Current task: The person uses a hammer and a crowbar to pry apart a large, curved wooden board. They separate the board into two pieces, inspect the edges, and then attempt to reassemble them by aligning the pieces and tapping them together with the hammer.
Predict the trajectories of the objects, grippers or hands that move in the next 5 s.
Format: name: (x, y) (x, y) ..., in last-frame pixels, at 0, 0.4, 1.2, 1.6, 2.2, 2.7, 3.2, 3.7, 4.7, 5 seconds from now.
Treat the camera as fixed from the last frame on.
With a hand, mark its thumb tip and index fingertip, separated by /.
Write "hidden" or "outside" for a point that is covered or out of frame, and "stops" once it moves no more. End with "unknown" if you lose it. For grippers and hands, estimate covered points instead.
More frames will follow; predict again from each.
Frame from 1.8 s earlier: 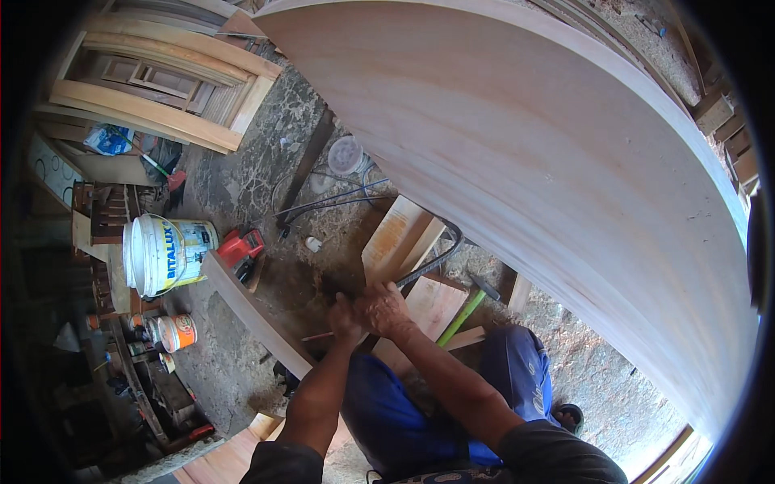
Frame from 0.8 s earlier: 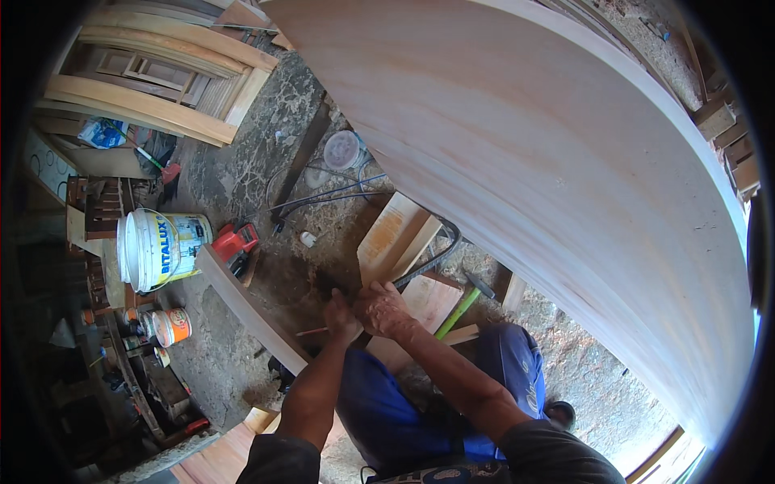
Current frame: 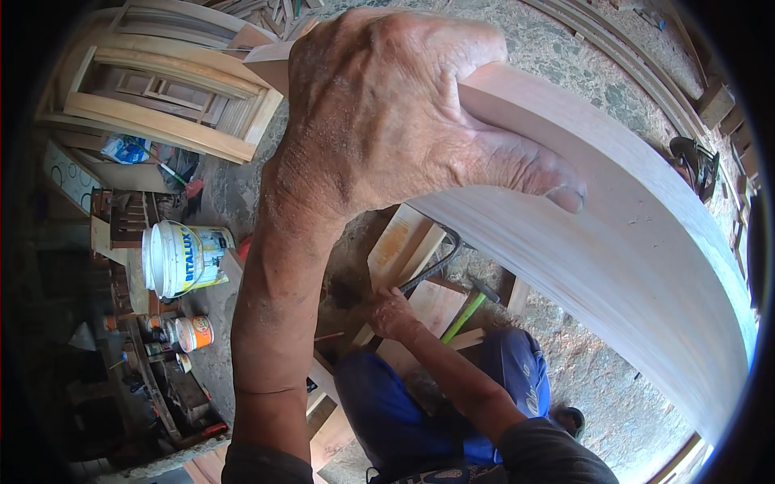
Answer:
large wooden panel: (569, 227) (552, 230) (562, 250) (591, 248) (602, 261) (610, 281) (602, 240) (603, 219) (570, 200) (568, 189)
dark steel crowbar: (423, 276) (416, 283) (412, 288) (412, 288) (412, 288) (412, 288) (412, 288) (412, 288) (428, 292) (427, 303)
left hand: (514, 200)/(456, 109) (514, 228)/(459, 122) (513, 281)/(405, 173) (596, 292)/(503, 182) (621, 361)/(516, 215) (629, 403)/(577, 311) (362, 267)/(346, 256) (395, 294)/(371, 285) (414, 298)/(377, 287) (406, 313)/(381, 307)
right hand: (368, 322)/(365, 319) (367, 326)/(365, 323) (451, 296)/(451, 288) unknown

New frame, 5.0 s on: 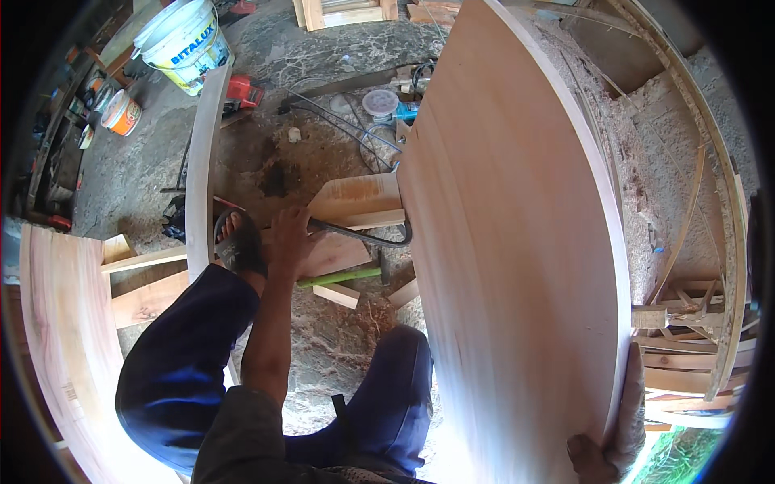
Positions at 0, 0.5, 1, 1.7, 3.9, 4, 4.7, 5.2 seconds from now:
large wooden panel: (518, 248) (503, 253) (498, 250) (491, 260) (491, 300) stops
dark steel crowbar: (355, 235) (355, 230) (351, 225) (359, 225) (390, 276) (391, 276) (390, 267) (380, 277)
left hand: (323, 233)/(311, 211) (329, 227)/(314, 204) (327, 220)/(318, 201) (331, 217)/(322, 200) (390, 259)/(391, 267) (391, 257)/(392, 265) (390, 250)/(392, 258) (353, 245)/(353, 249)
right hand: (578, 438)/(629, 338) (577, 430)/(622, 337) (562, 464)/(624, 355) (551, 452)/(616, 357) (358, 321)/(378, 301) (358, 318)/(378, 298) (360, 314)/(373, 291) (352, 313)/(366, 287)

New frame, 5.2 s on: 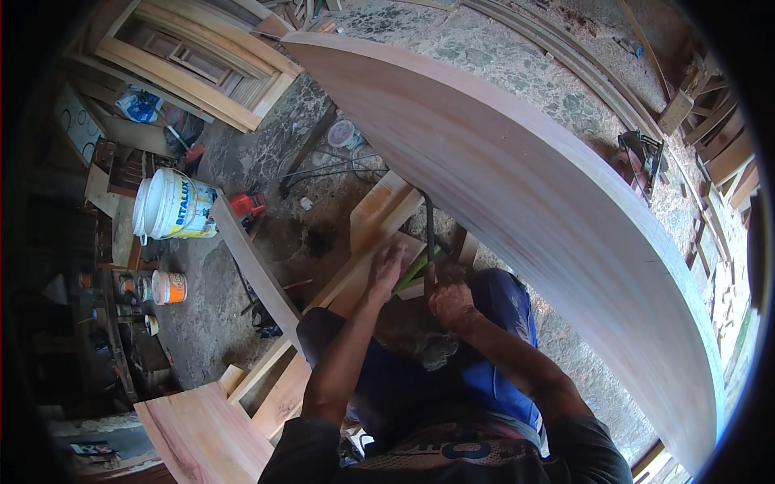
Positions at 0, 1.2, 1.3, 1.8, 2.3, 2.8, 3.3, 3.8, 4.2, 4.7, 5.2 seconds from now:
left hand: (401, 245)/(405, 248) (424, 259)/(433, 260) (417, 263)/(427, 264) (357, 276)/(343, 267) (361, 283)/(347, 282) stops
right hand: (437, 296)/(433, 268) (433, 292)/(427, 265) (436, 302)/(423, 269) (428, 288)/(431, 261) (416, 265)/(410, 269) (406, 272)/(403, 271) (409, 273)/(407, 272) (408, 268)/(404, 267) (402, 266)/(403, 265) (423, 270)/(417, 270) (437, 257)/(439, 266)

